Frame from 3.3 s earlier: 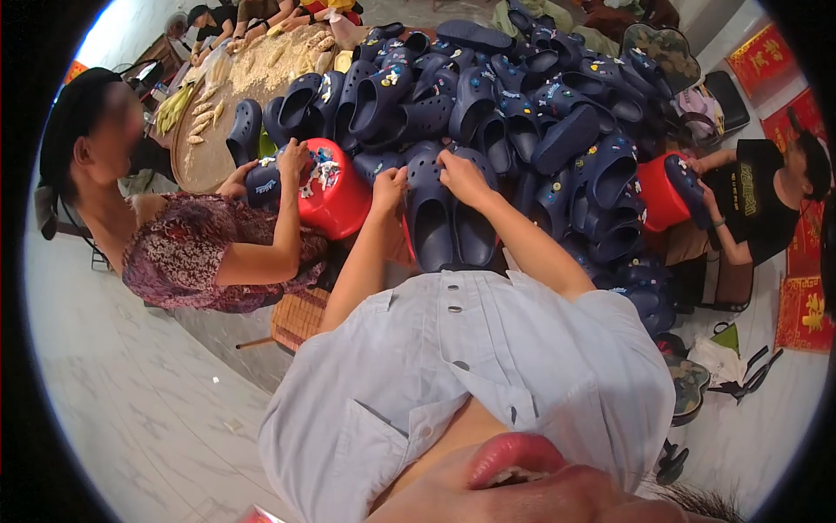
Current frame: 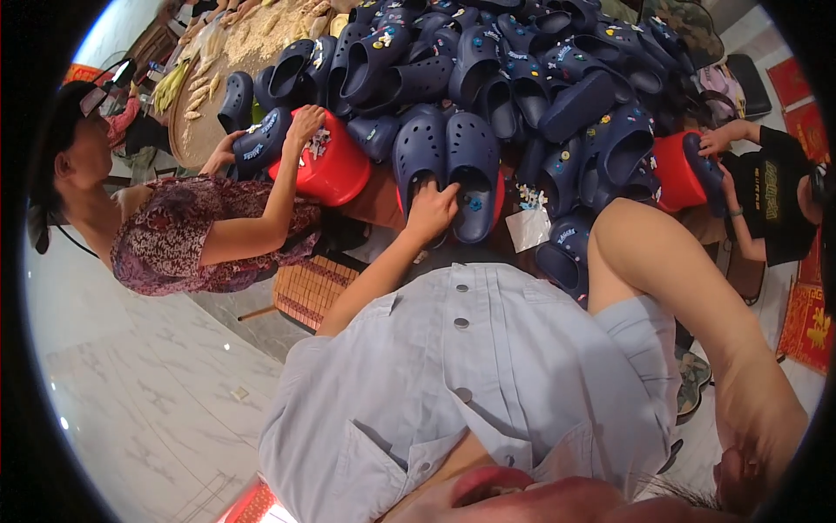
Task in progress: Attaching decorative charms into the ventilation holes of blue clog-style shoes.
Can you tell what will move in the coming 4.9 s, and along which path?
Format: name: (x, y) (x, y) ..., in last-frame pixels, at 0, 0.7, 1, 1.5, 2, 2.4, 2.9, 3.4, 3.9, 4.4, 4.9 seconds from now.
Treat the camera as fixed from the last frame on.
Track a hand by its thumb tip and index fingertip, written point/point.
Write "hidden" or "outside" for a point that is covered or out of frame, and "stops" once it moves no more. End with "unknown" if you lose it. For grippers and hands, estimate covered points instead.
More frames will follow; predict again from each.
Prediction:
navy clog: (419, 160) (437, 153) (438, 150) (435, 155) (434, 162) (436, 159) (442, 158) (437, 161) (438, 159) (439, 158) (444, 159)
bunch of small charms: (530, 199) (530, 199) (530, 199) (536, 197) (541, 196) (544, 195) (492, 201) (477, 209) (478, 211) (480, 210) (492, 206)

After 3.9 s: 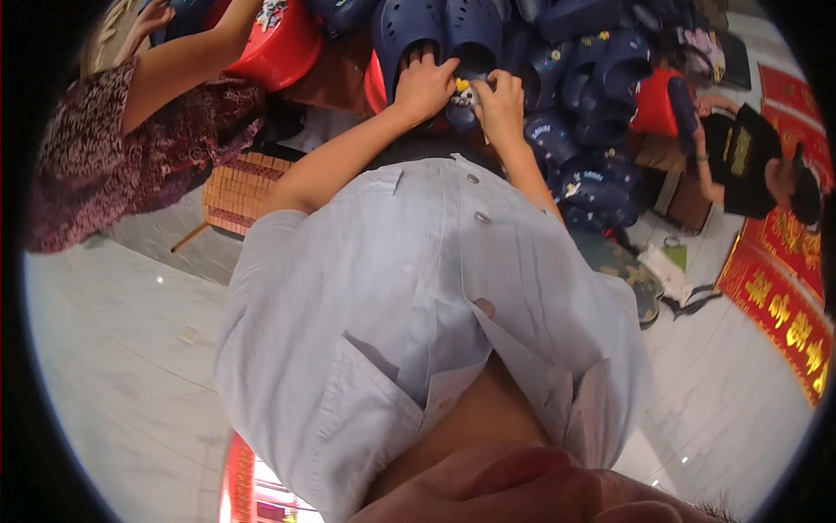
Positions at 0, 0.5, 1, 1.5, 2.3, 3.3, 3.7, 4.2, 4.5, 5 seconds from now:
navy clog: (409, 39) (409, 39) (415, 40) (421, 41) (419, 39) (417, 39) (415, 39) (419, 36) (421, 36) (429, 35)
bunch of small charms: (465, 93) (470, 91) (481, 85) stops
white and blue astronaut charm: hidden hidden (500, 82) (513, 20) (483, 5) (478, 3) (476, 4) (478, 3) (484, 1) (495, 4)
left hand: (453, 77)/(457, 59) (451, 82)/(454, 65) (457, 80)/(460, 62) (462, 81)/(475, 63) (460, 77)/(471, 59) (460, 83)/(463, 64) (459, 81)/(463, 63) (462, 80)/(467, 62) (463, 79)/(468, 61) (470, 81)/(473, 61)
right hand: (481, 105)/(476, 85) (476, 98)/(478, 92) (501, 83)/(507, 78) (520, 27)/(518, 23) (494, 18)/(491, 7) (497, 22)/(481, 8) (491, 11)/(490, 13) (488, 15)/(481, 11) (500, 23)/(489, 5) (495, 1)/outside

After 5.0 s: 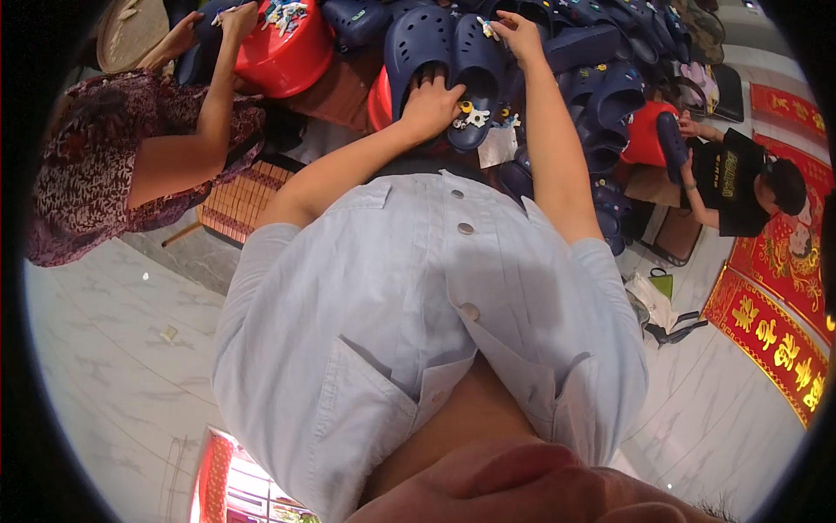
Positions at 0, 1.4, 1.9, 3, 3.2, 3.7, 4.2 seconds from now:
navy clog: (421, 60) (410, 60) (408, 62) (402, 60) stops
white and blue astronaut charm: (489, 29) (473, 26) (470, 27) hidden hidden (474, 27) (474, 27)
small round blue charm: hidden hidden hidden (464, 107) (465, 105) (486, 85) (505, 67)
left hand: (459, 108)/(463, 87) (450, 108)/(456, 87) (449, 105)/(456, 85) (443, 97)/(450, 89) (441, 96)/(451, 89) (436, 103)/(451, 94) (444, 99)/(456, 81)
right hand: (488, 26)/(496, 14) (477, 22)/(474, 17) (465, 25)/(468, 20) (469, 124)/(474, 118) (471, 114)/(473, 102) (464, 116)/(472, 110) (503, 69)/(508, 66)

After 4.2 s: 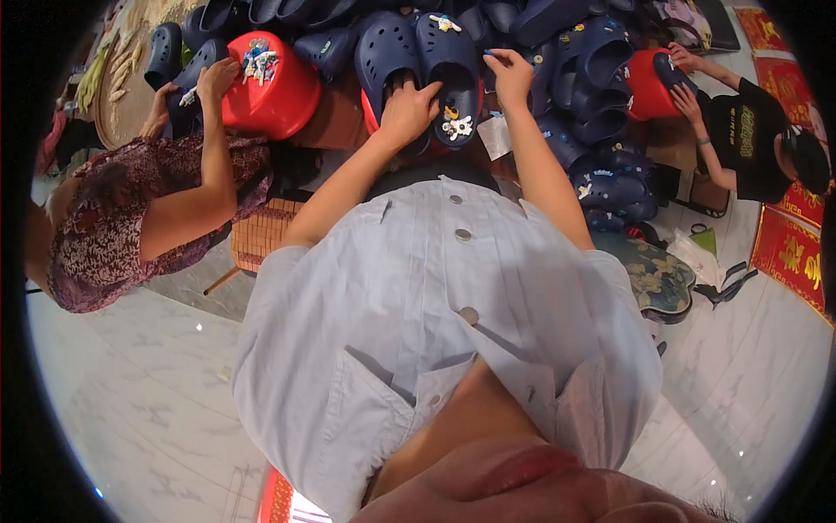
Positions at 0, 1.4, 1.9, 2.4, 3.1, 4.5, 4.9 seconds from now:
navy clog: (388, 68) (384, 74) (384, 75) (380, 77) stops
small round blue charm: (487, 55) (465, 51) stops
left hand: (436, 102)/(442, 81) (433, 109)/(438, 87) (436, 106)/(437, 86) (418, 102)/(423, 81) (446, 110)/(448, 104) (364, 27)/(366, 20) (377, 32)/(375, 30)
right hand: (486, 57)/(490, 53) (470, 55)/(471, 51) (488, 67)/(468, 47) (476, 91)/(484, 75) (474, 95)/(482, 80) (460, 92)/(474, 63) (458, 92)/(472, 63)

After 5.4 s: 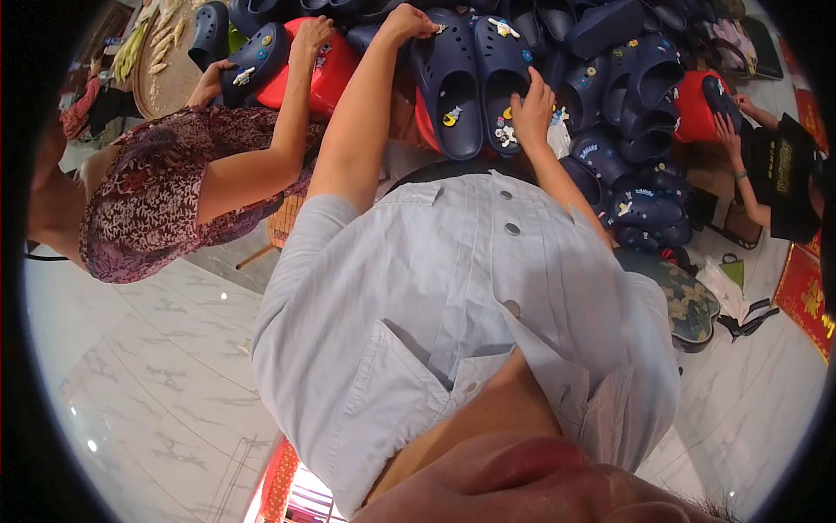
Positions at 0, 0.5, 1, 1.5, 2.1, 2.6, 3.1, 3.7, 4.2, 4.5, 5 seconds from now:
navy clog: (448, 84) (432, 76) (430, 83) (439, 86) (440, 84) (441, 87) (449, 89) (432, 78) (426, 53) (420, 45) (430, 57)
navy clog: (503, 82) (498, 82) (500, 81) (500, 81) (499, 68) (499, 67) (506, 64) (496, 64) stops
left hand: (432, 29)/(425, 30) (424, 26)/(410, 25) (440, 26)/(434, 21) (430, 29)/(427, 23) (429, 29)/(423, 24) (432, 33)/(423, 19) (430, 35)/(425, 24) (441, 122)/(435, 116) (451, 74)/(444, 64) (444, 80)/(438, 72) (454, 101)/(451, 75)
right hand: (516, 96)/(533, 69) (512, 95)/(528, 68) (508, 91)/(528, 67) (511, 92)/(533, 67) (459, 101)/(473, 77) (463, 99)/(472, 79) (468, 99)/(478, 79) (458, 93)/(467, 72) (467, 89)/(465, 70) (460, 93)/(458, 74) (470, 92)/(466, 73)

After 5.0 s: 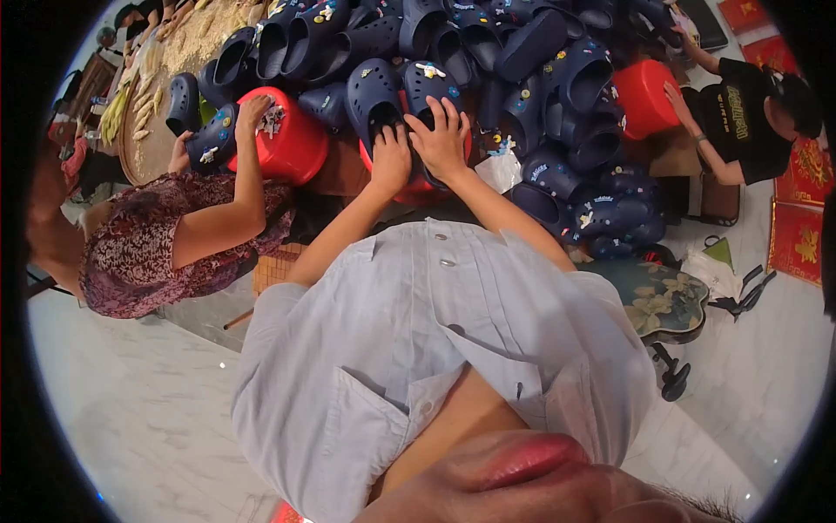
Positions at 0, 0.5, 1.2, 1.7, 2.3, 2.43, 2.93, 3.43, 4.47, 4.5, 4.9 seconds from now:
navy clog: (378, 110) (379, 111) (384, 113) (386, 114) (387, 117) (384, 118) (381, 120) (381, 123) (382, 129) stops
navy clog: (432, 105) (431, 107) (431, 107) (431, 107) (431, 107) (431, 107) (431, 107) (430, 108) (442, 123) stops
left hand: (404, 148)/(398, 125) (411, 185)/(416, 161) (415, 189)/(423, 171) (415, 195)/(426, 176) (427, 208)/(433, 183) (427, 205)/(430, 181) (419, 194)/(425, 184) (415, 192)/(424, 176) (413, 179)/(412, 169) (413, 177)/(411, 168) (391, 152)/(390, 148)
right hand: (415, 137)/(409, 120) (387, 141)/(382, 128) (373, 103)/(374, 87) (384, 120)/(387, 112) (407, 161)/(405, 156) (403, 161)/(400, 156) (410, 161)/(406, 156) (421, 150)/(416, 141) (479, 139)/(478, 135) (480, 138)/(479, 132) (468, 124)/(466, 120)

